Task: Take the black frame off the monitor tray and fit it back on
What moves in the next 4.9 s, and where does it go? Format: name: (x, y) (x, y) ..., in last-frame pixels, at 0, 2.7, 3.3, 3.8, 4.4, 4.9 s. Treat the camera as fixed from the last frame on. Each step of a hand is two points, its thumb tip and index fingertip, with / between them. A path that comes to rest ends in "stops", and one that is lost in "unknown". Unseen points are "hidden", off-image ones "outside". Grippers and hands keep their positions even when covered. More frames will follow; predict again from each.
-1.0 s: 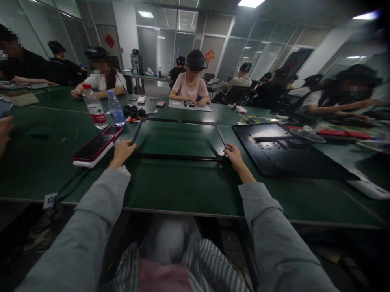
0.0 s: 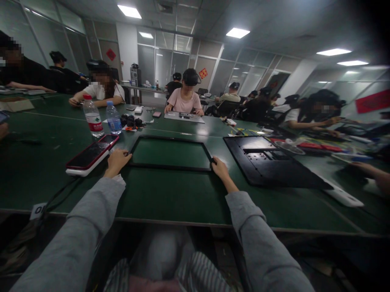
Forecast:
black rectangular monitor frame: (171, 153) (175, 108) (175, 137) (167, 144) stops
black plastic monitor tray: (269, 161) hidden (168, 148) stops
left hand: (131, 153)/(127, 152) (138, 145)/(132, 145) (143, 157)/(137, 152) (139, 163)/(133, 160) (128, 150)/(123, 145) (123, 150)/(120, 149)

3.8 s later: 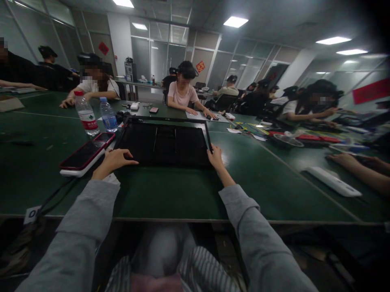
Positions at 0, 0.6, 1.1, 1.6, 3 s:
left hand: (137, 161)/(131, 158) (125, 148)/(119, 143) (120, 148)/(117, 147) stops

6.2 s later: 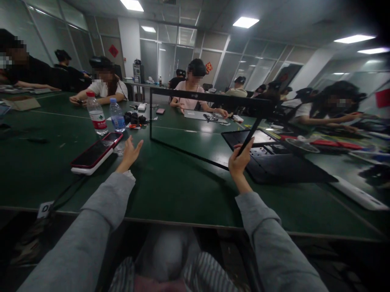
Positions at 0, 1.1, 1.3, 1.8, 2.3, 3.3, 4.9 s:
black rectangular monitor frame: (204, 126) (176, 152) (176, 152) (179, 149) (178, 143) (177, 138) (178, 112)
black plastic monitor tray: (272, 157) (272, 157) (272, 157) (272, 157) (272, 157) (272, 157) (256, 152)
left hand: (141, 142)/(132, 136) (138, 150)/(134, 150) (139, 149)/(135, 145) (151, 148)/(148, 146) (158, 156)/(152, 155) (156, 150)/(149, 151) (148, 138)/(144, 142)
right hand: (238, 150)/(250, 137) (218, 160)/(218, 156) (217, 160)/(219, 154) (217, 159)/(217, 151) (215, 152)/(214, 147) (216, 143)/(217, 138) (251, 164)/(279, 169)

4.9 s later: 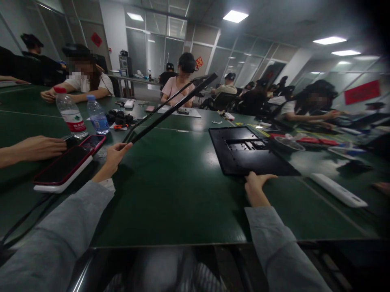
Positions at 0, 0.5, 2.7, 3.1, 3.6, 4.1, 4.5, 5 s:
black rectangular monitor frame: (168, 111) (177, 123) (170, 143) (165, 146) (167, 148) (210, 146) (252, 151) (273, 160)
black plastic monitor tray: (249, 152) (180, 142) (169, 144) (165, 147) (167, 148) (210, 147) (252, 153) (272, 163)
left hand: (134, 143)/(129, 147) (136, 149)/(129, 148) (126, 148)/(123, 145) (123, 149)/(119, 148) unknown
right hand: (245, 167)/(272, 170) (214, 152)/(216, 145) (210, 152)/(211, 148) (209, 154)/(212, 147) (212, 153)/(213, 146) (242, 162)/(250, 154) (268, 173)/(289, 177) (272, 174)/(288, 165)

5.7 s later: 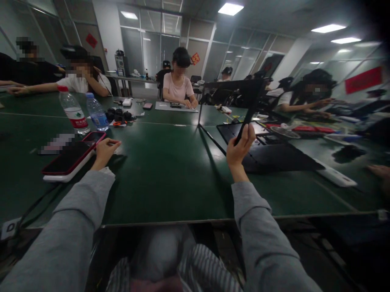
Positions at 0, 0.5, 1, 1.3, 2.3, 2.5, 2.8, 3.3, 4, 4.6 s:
black rectangular monitor frame: (229, 118) (170, 125) (163, 140) (165, 145) (166, 143) (166, 140) (166, 131) (170, 125) (170, 136) (168, 140)
black plastic monitor tray: (265, 148) (265, 148) (265, 148) (265, 148) (261, 146) (260, 145) (249, 141) (185, 137) (170, 142) (168, 142)
left hand: (121, 143)/(118, 144) (123, 137)/(117, 132) (122, 146)/(122, 144) (124, 148)/(122, 147) (140, 157)/(134, 155) (139, 154)/(133, 154) (136, 149)/(131, 149) (137, 149)/(131, 146) (140, 156)/(136, 152) (127, 144)/(120, 139)
right hand: (237, 139)/(243, 125) (222, 139)/(228, 127) unknown

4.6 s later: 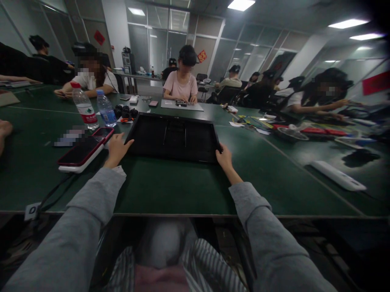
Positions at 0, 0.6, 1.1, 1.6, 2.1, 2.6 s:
left hand: (134, 140)/(128, 135) (130, 140)/(127, 138) (133, 142)/(130, 140) (127, 140)/(125, 138) stops
right hand: (217, 150)/(217, 142) (217, 145)/(217, 137) (215, 146)/(216, 139) (215, 144)/(214, 139) (200, 146)/(195, 141) unknown

